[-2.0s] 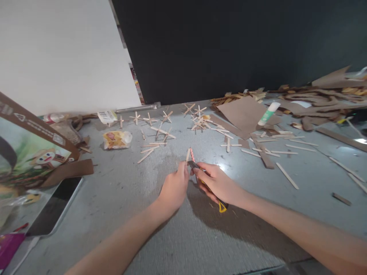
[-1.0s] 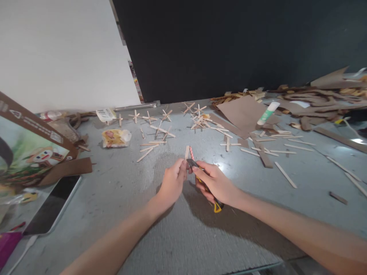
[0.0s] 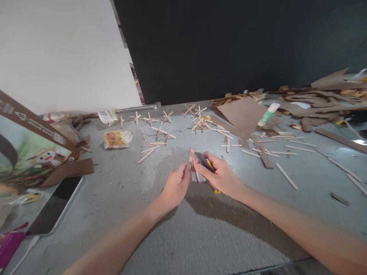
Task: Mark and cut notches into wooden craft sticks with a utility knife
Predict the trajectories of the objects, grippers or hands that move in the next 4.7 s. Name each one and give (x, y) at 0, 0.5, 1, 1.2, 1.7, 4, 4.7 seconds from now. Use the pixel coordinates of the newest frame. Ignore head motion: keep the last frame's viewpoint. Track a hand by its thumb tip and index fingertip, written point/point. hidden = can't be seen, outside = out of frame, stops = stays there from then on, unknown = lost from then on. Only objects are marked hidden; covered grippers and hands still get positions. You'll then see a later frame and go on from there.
black and yellow utility knife: (208, 167) (208, 167) (205, 181) (206, 184) (206, 186) (210, 185) (207, 181)
left hand: (190, 168)/(191, 176) (188, 165)/(190, 173) (187, 167)/(188, 167) (188, 169)/(189, 169) (186, 171)/(186, 168) stops
right hand: (195, 165)/(199, 169) (194, 166)/(196, 169) (193, 167)/(200, 177) (192, 169)/(200, 179) (193, 171)/(197, 182) (195, 172)/(200, 179) (191, 179)/(196, 177)

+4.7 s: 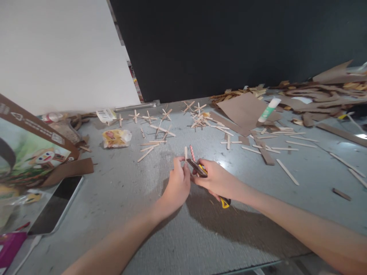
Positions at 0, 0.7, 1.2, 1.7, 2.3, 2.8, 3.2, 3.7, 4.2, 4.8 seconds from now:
black and yellow utility knife: (207, 179) (210, 182) (207, 183) (209, 183) (207, 183) (207, 181) (207, 180) (208, 173) (207, 165) (204, 165)
left hand: (186, 166)/(187, 163) (188, 165)/(188, 166) (188, 159)/(187, 169) (188, 158)/(188, 170) (188, 156)/(187, 169) (188, 155)/(186, 168) (187, 155)/(186, 168) (183, 153)/(184, 165) (190, 164)/(191, 166) (191, 165)/(192, 165)
right hand: (191, 177)/(195, 175) (193, 168)/(197, 174) (190, 168)/(197, 175) (191, 168)/(196, 173) (190, 168)/(196, 173) (189, 167)/(196, 172) (189, 167)/(198, 172) (194, 162)/(199, 170) (192, 166)/(194, 162) (191, 163)/(194, 166)

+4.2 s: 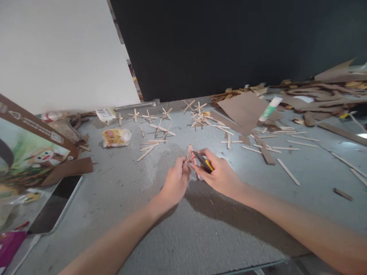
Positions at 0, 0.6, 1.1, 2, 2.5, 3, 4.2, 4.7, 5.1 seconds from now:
black and yellow utility knife: (207, 165) (203, 164) (209, 162) (204, 177) (204, 179) (206, 181) (206, 181) (205, 180) (205, 178)
wooden craft stick: (189, 157) (189, 159) (191, 166) (183, 157) (183, 158) (185, 159) (186, 158) stops
left hand: (190, 163)/(191, 165) (191, 165)/(192, 165) (195, 174)/(188, 177) (188, 160)/(188, 165) (187, 162)/(187, 166) (187, 165)/(189, 169) (188, 163)/(189, 168) (186, 159)/(186, 169) (186, 158)/(185, 170)
right hand: (192, 165)/(194, 162) (191, 163)/(193, 165) (192, 159)/(194, 162) (193, 165)/(197, 175) (193, 167)/(196, 175) (195, 168)/(197, 176) (193, 167)/(197, 175) (190, 165)/(193, 173) (189, 164)/(192, 171)

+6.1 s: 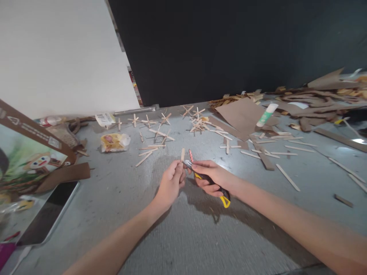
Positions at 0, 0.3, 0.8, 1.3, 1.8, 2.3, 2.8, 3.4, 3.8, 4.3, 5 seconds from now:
black and yellow utility knife: (206, 180) (207, 179) (204, 181) (204, 184) (204, 185) (202, 187) (202, 186) (203, 185) (203, 184) (203, 181) (206, 167)
wooden craft stick: (182, 160) (182, 159) (182, 161) (183, 163) (183, 163) (182, 161) (182, 162) (183, 162) (183, 162) (183, 160) (189, 165)
left hand: (185, 161)/(186, 172) (185, 161)/(186, 171) (184, 163)/(185, 173) (184, 171)/(187, 173) (185, 167)/(187, 174) (182, 162)/(184, 173) (184, 161)/(182, 175) (185, 161)/(183, 173) (185, 160)/(184, 172) (185, 160)/(187, 171) (188, 173)/(192, 174)
right hand: (189, 166)/(190, 172) (190, 165)/(190, 171) (190, 168)/(192, 176) (190, 171)/(194, 179) (190, 171)/(194, 179) (187, 171)/(192, 178) (187, 171)/(192, 179) (189, 171)/(193, 178) (190, 171)/(195, 178) (191, 169)/(195, 176) (193, 168)/(192, 168)

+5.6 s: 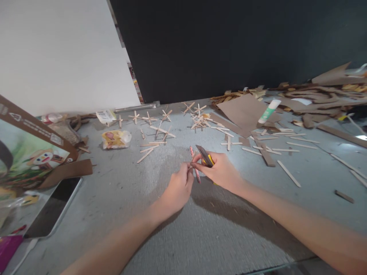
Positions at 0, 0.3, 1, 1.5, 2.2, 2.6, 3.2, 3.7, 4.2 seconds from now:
black and yellow utility knife: (208, 160) (207, 161) (205, 163) (204, 163) (208, 163) (208, 163) (203, 168) (208, 165) (209, 164)
wooden craft stick: (192, 163) (192, 163) (191, 163) (191, 163) (187, 156) (185, 157) (183, 159) (187, 159) (187, 158)
left hand: (191, 172)/(196, 173) (191, 173)/(195, 175) (191, 172)/(197, 170) (191, 171)/(196, 172) (190, 161)/(190, 168) (189, 160)/(190, 168) (189, 160)/(188, 167) (192, 161)/(192, 168) (192, 162)/(192, 170)

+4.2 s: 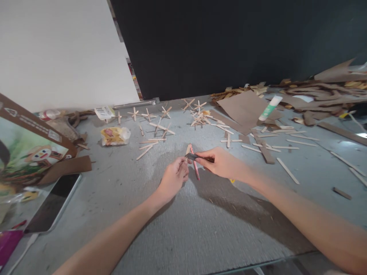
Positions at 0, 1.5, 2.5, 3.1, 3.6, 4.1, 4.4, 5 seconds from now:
black and yellow utility knife: (208, 161) (209, 170) (207, 156) (202, 167) (203, 165) (201, 159) stops
left hand: (191, 159)/(191, 167) (193, 160)/(187, 168) (189, 162)/(189, 165) (187, 169)/(191, 165) (187, 167)/(190, 167) stops
right hand: (195, 161)/(194, 169) (191, 163)/(193, 169) (194, 157)/(193, 156) (197, 163)/(186, 160) (192, 160)/(184, 161) (185, 159)/(190, 163) (187, 158)/(193, 163) (191, 159)/(196, 163)

